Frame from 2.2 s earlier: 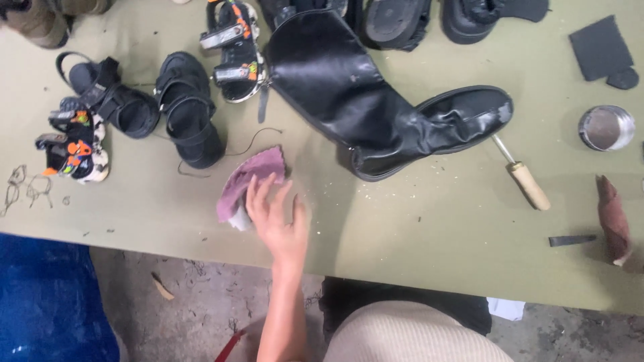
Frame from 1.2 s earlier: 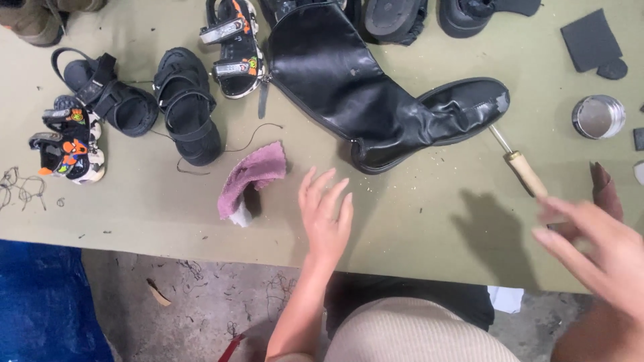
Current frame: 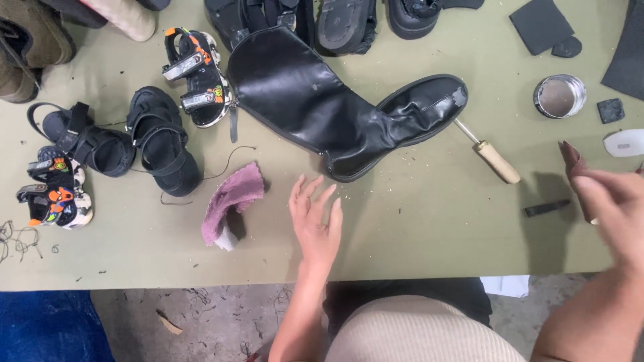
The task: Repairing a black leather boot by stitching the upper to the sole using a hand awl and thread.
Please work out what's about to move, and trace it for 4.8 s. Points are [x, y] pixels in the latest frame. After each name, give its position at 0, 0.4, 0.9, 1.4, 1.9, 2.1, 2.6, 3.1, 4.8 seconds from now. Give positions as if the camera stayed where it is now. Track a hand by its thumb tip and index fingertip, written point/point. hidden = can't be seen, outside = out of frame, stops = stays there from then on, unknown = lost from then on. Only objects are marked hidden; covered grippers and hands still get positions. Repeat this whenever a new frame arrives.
tall black leather boot: [334, 117] [334, 117] [334, 117] [337, 116] [325, 116] [320, 119] [318, 120] stops
wooden-handled awl: [491, 156] [491, 156] [487, 150] [505, 143] [507, 131] [486, 140] [472, 138] stops
left hand: [333, 199]/[334, 187] [341, 190]/[339, 173] [372, 159]/[369, 131] [357, 151]/[362, 143] [332, 157]/[346, 153] [327, 160]/[340, 157] [329, 167]/[336, 159] stops
right hand: [572, 172]/[583, 198] [587, 192]/[585, 190] [482, 157]/[498, 132] [503, 150]/[509, 133] [506, 137]/[511, 122] [483, 138]/[490, 124] [419, 52]/[428, 31] [339, 19]/[362, 7] outside

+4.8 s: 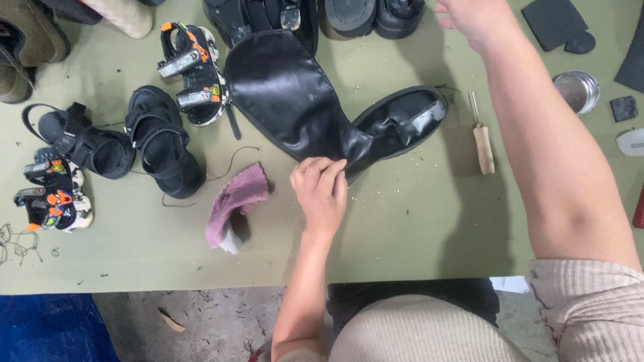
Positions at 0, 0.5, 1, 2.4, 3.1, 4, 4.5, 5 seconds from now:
tall black leather boot: [322, 121] [325, 119] [333, 124] [333, 115] [333, 115] [332, 112] [333, 107] [335, 102]
rolled reddish-brown sandpaper: [600, 182] [600, 182] [571, 160] [593, 104] [579, 106] [575, 110] [507, 145] [457, 110]
left hand: [334, 167]/[343, 161] [341, 167]/[346, 159] [341, 176]/[349, 170] [344, 170]/[346, 161] [370, 158]/[370, 143] [376, 166]/[384, 131] [371, 140]/[378, 117] [359, 123]/[366, 105]
right hand: outside [490, 136]/[486, 124] [545, 160]/[561, 143] [603, 114]/[611, 121] [591, 116]/[588, 99] [576, 118]/[583, 102] [512, 160]/[512, 139] [458, 129]/[461, 100]

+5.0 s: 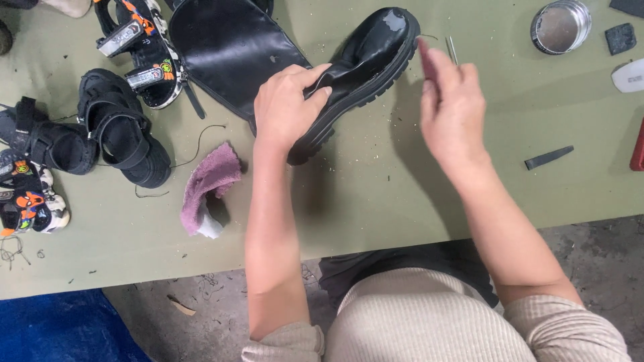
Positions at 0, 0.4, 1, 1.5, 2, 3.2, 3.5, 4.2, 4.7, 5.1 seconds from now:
tall black leather boot: [294, 68] [292, 67] [289, 63] [289, 64] [286, 67] [284, 68] [285, 68] [288, 70] [290, 79] [292, 86]
rolled reddish-brown sandpaper: [430, 62] [392, 96] [425, 31] [420, 28] [400, 63] [323, 140] [360, 107] [302, 174] [370, 129] [442, 39]
left hand: [322, 89]/[329, 68] [323, 89]/[324, 70] [322, 84]/[320, 67] [322, 87]/[329, 69] [325, 91]/[324, 73] [324, 88]/[328, 75] [323, 88]/[328, 77] [328, 90]/[338, 73] [342, 108]/[350, 80] [367, 114]/[357, 84]
right hand: [432, 85]/[431, 50] [395, 124]/[387, 96] [426, 55]/[424, 37] [429, 48]/[417, 36] [401, 86]/[400, 71] [329, 163]/[326, 152] [368, 129]/[363, 114] [320, 188]/[304, 174] [387, 154]/[372, 132] [453, 56]/[445, 30]

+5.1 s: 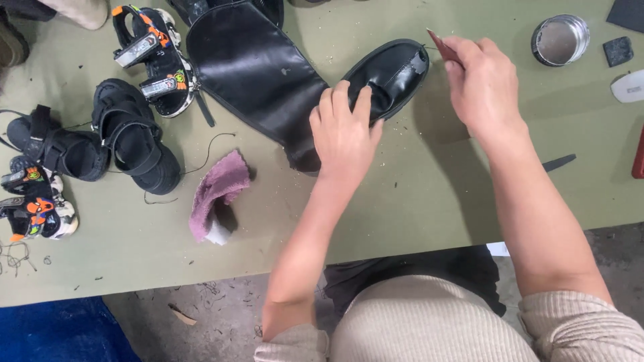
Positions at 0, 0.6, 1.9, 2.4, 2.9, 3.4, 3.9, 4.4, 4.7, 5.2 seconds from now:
tall black leather boot: [300, 95] [302, 92] [345, 129] [345, 128] [346, 128] [345, 131] [346, 129] [343, 125] [344, 125] [343, 139]
rolled reddish-brown sandpaper: [445, 50] [404, 118] [472, 98] [419, 105] [445, 102] [454, 100] [439, 102] [409, 96] [412, 97] [415, 99]
left hand: [372, 122]/[363, 93] [372, 115]/[365, 106] [396, 159]/[403, 159] [396, 163]/[405, 158] [395, 163]/[405, 157] [395, 162]/[403, 157] [390, 167]/[402, 156] [387, 195]/[394, 183] [269, 155]/[238, 136] [273, 146]/[263, 122]
right hand: [456, 66]/[447, 42] [402, 137]/[399, 123] [477, 114]/[471, 88] [420, 139]/[414, 112] [460, 118]/[454, 96] [454, 126]/[455, 105] [448, 114]/[439, 93] [419, 108]/[411, 85] [425, 109]/[416, 88] [429, 111]/[421, 88]

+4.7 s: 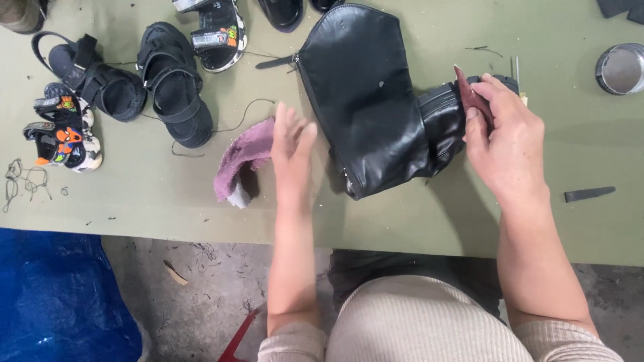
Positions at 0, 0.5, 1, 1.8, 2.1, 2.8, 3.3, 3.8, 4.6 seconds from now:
tall black leather boot: [392, 113] [390, 126] [369, 165] [389, 166] [393, 165] [392, 170] [398, 173] [397, 174] [388, 171]
rolled reddish-brown sandpaper: [471, 97] [473, 99] [462, 85] [454, 77] [459, 84] [371, 179] [485, 125] [395, 159] [366, 173]
left hand: [312, 128]/[281, 104] [319, 120]/[312, 95] [310, 246]/[306, 232] [345, 283]/[355, 283] [367, 188]/[326, 140] [375, 194]/[332, 141] [378, 193]/[333, 140] [375, 193]/[331, 140] [376, 188]/[326, 138]
right hand: [481, 111]/[477, 88] [485, 114]/[482, 89] [474, 99]/[471, 76] [468, 93]/[463, 76] [473, 101]/[470, 78] [381, 196]/[371, 177] [498, 145]/[494, 121] [401, 184]/[391, 159] [380, 198]/[368, 184]

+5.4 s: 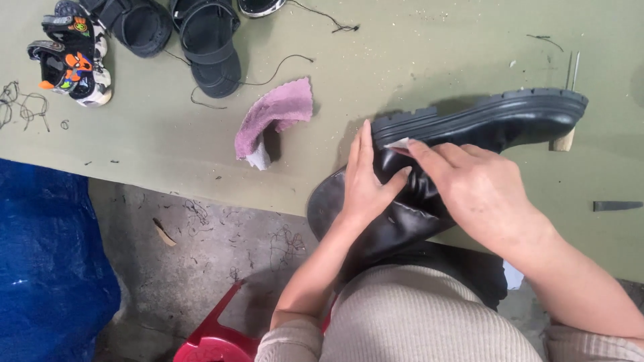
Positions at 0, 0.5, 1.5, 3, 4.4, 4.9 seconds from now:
tall black leather boot: [423, 161] [417, 163] [436, 161] [440, 140] [492, 132] [481, 136]
rolled reddish-brown sandpaper: [404, 149] [412, 150] [513, 118] [594, 111] [545, 100] [476, 103]
left hand: [405, 171]/[364, 122] [402, 168]/[365, 119] [407, 165]/[363, 117] [403, 133]/[369, 100] [443, 135]/[438, 85] [440, 136]/[432, 87]
right hand: [446, 164]/[415, 143] [432, 156]/[418, 145] [529, 146]/[518, 123] [597, 130]/[601, 107] [578, 132]/[566, 106] [514, 103]/[484, 99]

